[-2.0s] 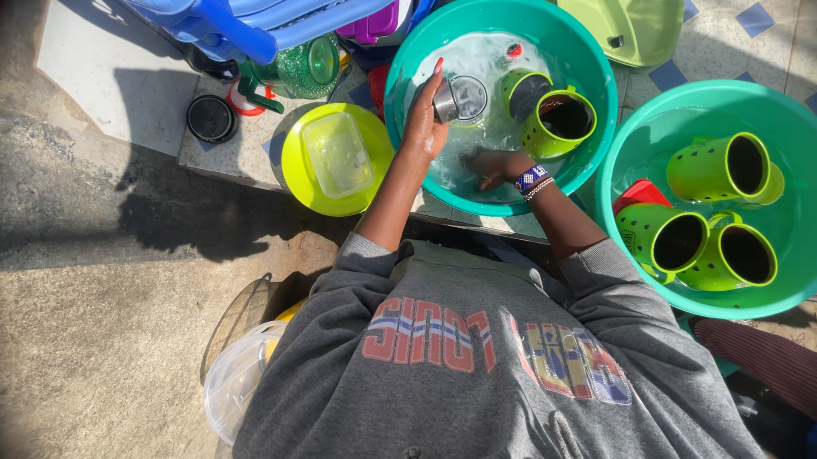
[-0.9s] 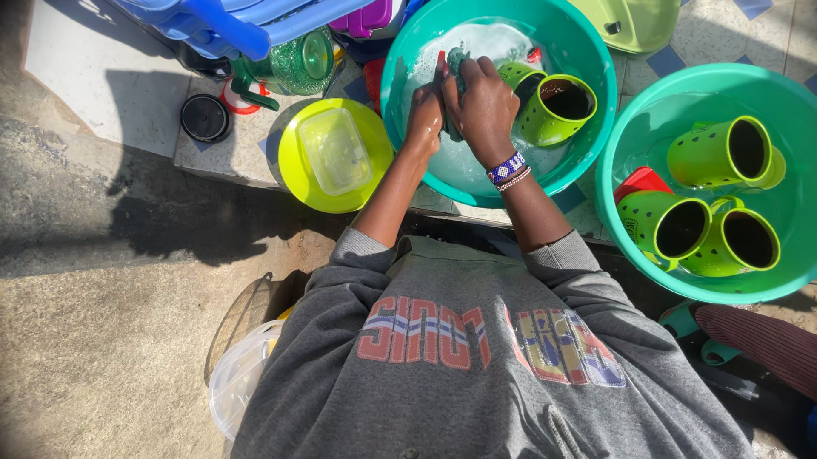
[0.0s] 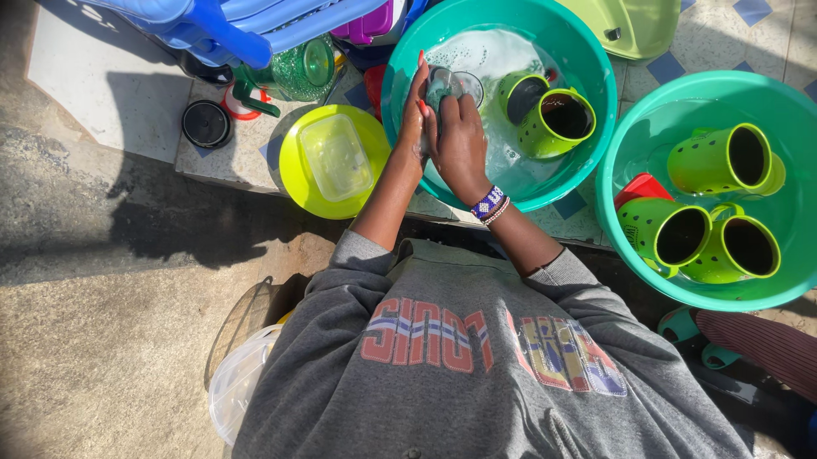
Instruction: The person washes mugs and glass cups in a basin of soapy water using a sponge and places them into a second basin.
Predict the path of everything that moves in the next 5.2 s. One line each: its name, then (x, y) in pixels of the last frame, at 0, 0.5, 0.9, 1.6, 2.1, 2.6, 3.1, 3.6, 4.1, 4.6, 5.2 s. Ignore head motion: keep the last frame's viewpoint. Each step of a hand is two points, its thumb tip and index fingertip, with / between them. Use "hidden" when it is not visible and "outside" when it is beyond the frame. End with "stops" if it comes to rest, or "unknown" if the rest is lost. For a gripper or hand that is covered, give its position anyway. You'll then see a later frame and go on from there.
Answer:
small round steel lid: (438, 93) (448, 106) (436, 102) (446, 115) (446, 114) (440, 107) (468, 98) (479, 104) (605, 116) (642, 134) (642, 134)
dark green scouring sponge: (446, 87) (477, 126) (473, 120) (465, 109) (484, 138) (483, 135) (489, 120) (489, 148) (482, 135) (476, 139) (425, 105)
left hand: (416, 63)/(437, 60) (432, 71)/(444, 77) (435, 83)/(425, 83) (437, 86)/(450, 90) (438, 84)/(448, 91) (453, 104)/(439, 90) (458, 96)/(456, 90) (493, 120)/(490, 88) (607, 145)/(624, 96) (478, 101)/(468, 93) (431, 109)/(419, 98)
right hand: (436, 102)/(450, 105) (475, 100)/(488, 92) (478, 158)/(471, 138) (469, 72)/(482, 91) (481, 118)/(500, 124) (482, 118)/(482, 112) (502, 97)/(503, 94) (487, 138)/(500, 127) (482, 157)/(495, 142) (476, 138)/(475, 118) (468, 158)/(479, 153)

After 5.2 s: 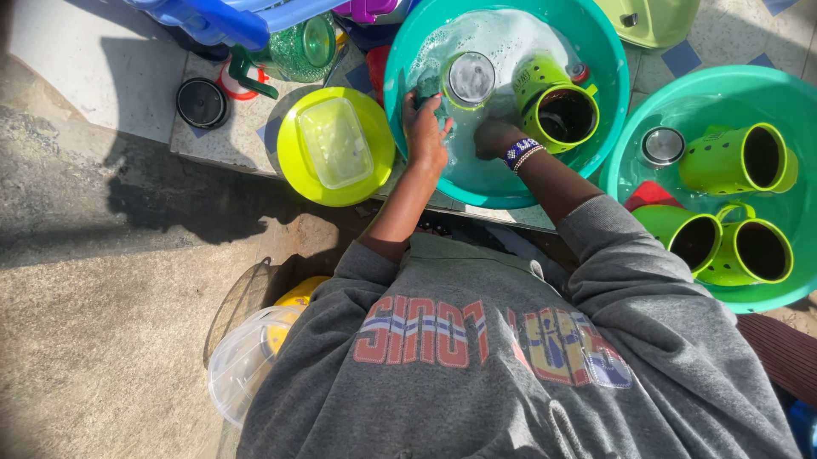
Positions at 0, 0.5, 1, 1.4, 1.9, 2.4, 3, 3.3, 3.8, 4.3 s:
dark green scouring sponge: (430, 96) (433, 96) (434, 96) (431, 100) (447, 90) (450, 80) (418, 81) (423, 75) stops
small green steel-rimmed mug: (468, 79) (468, 79) (468, 79) (468, 79) (468, 79) (455, 77) (456, 76) (456, 76) (478, 74) (486, 68)
left hand: (436, 100)/(423, 87) (437, 97)/(428, 87) (433, 90)/(426, 83) (433, 87)/(424, 85) (457, 93)/(443, 84) (459, 89)/(454, 77) (419, 77)/(416, 65) (424, 79)/(421, 57) (429, 79)/(424, 56) (428, 76)/(425, 63)
right hand: (474, 149)/(485, 144) (501, 139)/(512, 135) (483, 108)/(491, 101) (481, 50)/(484, 50) (496, 93)/(498, 92) (471, 115)/(454, 59) (516, 124)/(525, 100) (493, 154)/(496, 137) (460, 94)/(477, 60) (489, 70)/(515, 57)

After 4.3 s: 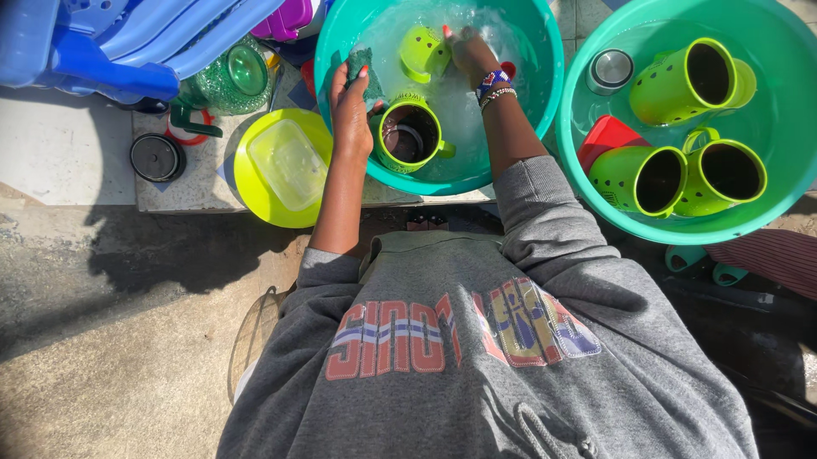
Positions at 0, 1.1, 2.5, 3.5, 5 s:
dark green scouring sponge: (363, 74) (385, 74) (392, 82) (394, 82) (427, 133)
left hand: (364, 72)/(359, 60) (399, 66)/(397, 43) (400, 84)/(401, 67) (401, 85)/(384, 58) (587, 162)/(573, 164)
right hand: (431, 52)/(454, 32) (423, 42)/(418, 47) (446, 109)/(450, 108) (427, 82)/(422, 55) (682, 236)/(656, 237)

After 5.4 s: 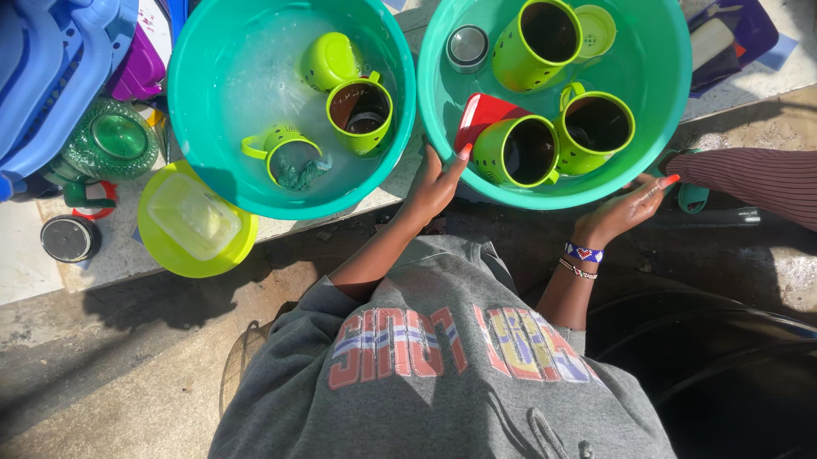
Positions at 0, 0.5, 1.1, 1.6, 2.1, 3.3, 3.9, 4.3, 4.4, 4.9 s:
dark green scouring sponge: (301, 171) (301, 171) (301, 171) (301, 171) (312, 158) (282, 96) (265, 83) (304, 68) (292, 81) (253, 83)
cream bar of soap: (712, 41) (701, 23) outside (567, 95) (317, 170) (307, 107) (279, 140) (328, 76) (329, 81) (256, 112)
left hand: (460, 150)/(448, 129) (494, 158)/(465, 101) (631, 153)/(652, 90) (497, 129)/(487, 78) (310, 172)/(309, 153) (260, 76)/(268, 57) (268, 72)/(272, 57) (317, 65)/(299, 49) (293, 61)/(296, 54) (245, 78)/(263, 60)
right hand: (665, 176)/(647, 169) (679, 23)/(750, 3) outside (571, 82)/(616, 11) (321, 146)/(324, 110) (297, 97)/(301, 41) (279, 132)/(260, 86) (330, 39)/(326, 47) (329, 40)/(326, 46) (264, 109)/(273, 57)

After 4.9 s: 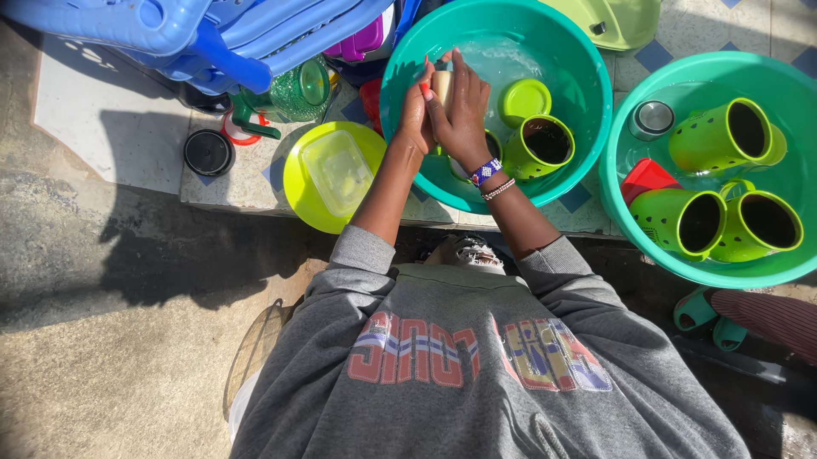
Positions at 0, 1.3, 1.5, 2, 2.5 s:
dark green scouring sponge: (438, 69) (465, 74) (439, 92) (450, 86) (435, 95)
cream bar of soap: (442, 89) (507, 60) (463, 74) (506, 59) (474, 48)
right hand: (437, 92)/(466, 54) (493, 50)/(517, 12) (442, 81)/(473, 18) (496, 49)/(518, 10) (461, 51)/(490, 20)

